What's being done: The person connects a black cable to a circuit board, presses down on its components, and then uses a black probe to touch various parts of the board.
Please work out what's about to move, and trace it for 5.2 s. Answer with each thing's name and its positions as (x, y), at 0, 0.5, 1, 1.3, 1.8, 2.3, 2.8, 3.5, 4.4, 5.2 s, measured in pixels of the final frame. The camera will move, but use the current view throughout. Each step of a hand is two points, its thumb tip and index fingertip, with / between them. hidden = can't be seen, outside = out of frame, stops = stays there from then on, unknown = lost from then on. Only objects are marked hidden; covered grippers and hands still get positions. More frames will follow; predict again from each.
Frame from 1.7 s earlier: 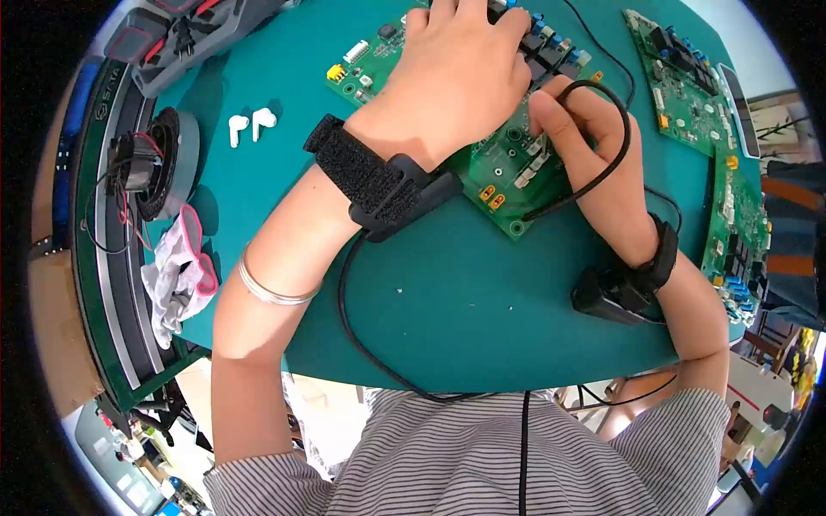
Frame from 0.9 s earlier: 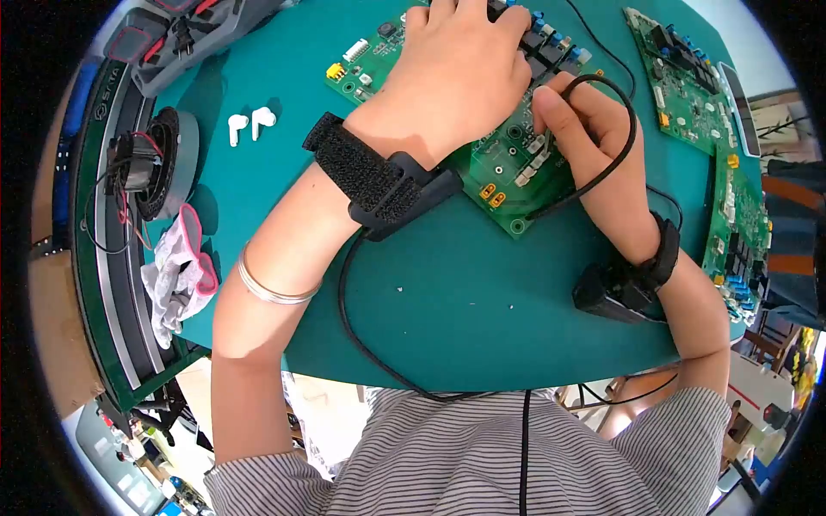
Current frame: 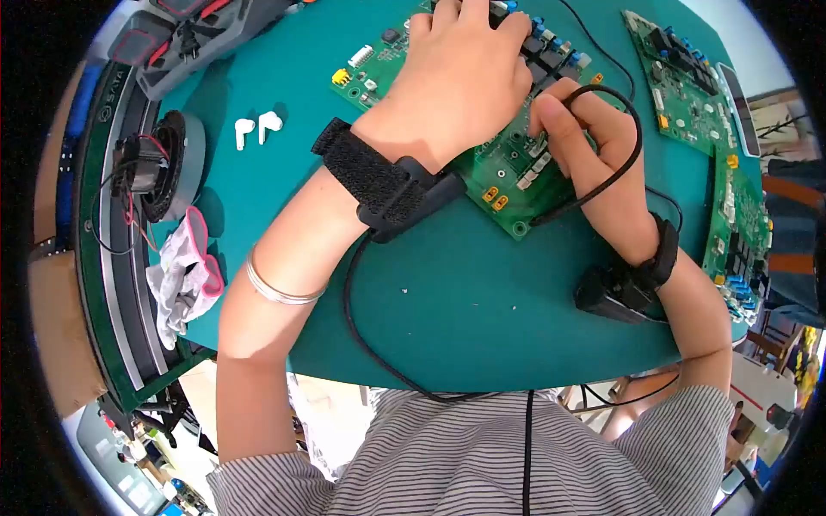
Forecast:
short black probe cable: (639, 135) (622, 144) (635, 137) (625, 142) (640, 133) (628, 137) (642, 131) (630, 135) (673, 119) (646, 118)
right hand: (535, 102)/(542, 132) (524, 112)/(532, 131) (533, 102)/(539, 128) (525, 108)/(533, 128) (537, 96)/(541, 121) (530, 103)/(536, 125) (538, 96)/(544, 122) (530, 100)/(535, 123) (576, 76)/(562, 106) (552, 87)/(549, 113)

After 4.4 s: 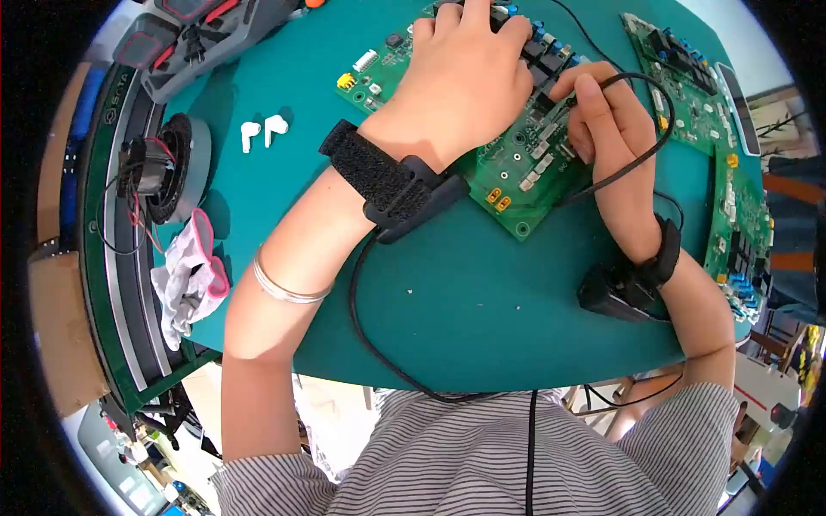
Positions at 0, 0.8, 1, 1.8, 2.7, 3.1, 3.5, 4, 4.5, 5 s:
short black probe cable: (671, 119) (645, 118) (641, 121) (653, 116) (655, 113) (648, 115) (657, 112) (647, 116) stops
right hand: (576, 79)/(563, 108) (552, 90)/(550, 115) (551, 92)/(550, 116) (556, 88)/(554, 113) (562, 86)/(556, 114) (558, 88)/(557, 111) (565, 84)/(561, 111) (557, 86)/(557, 109) stops

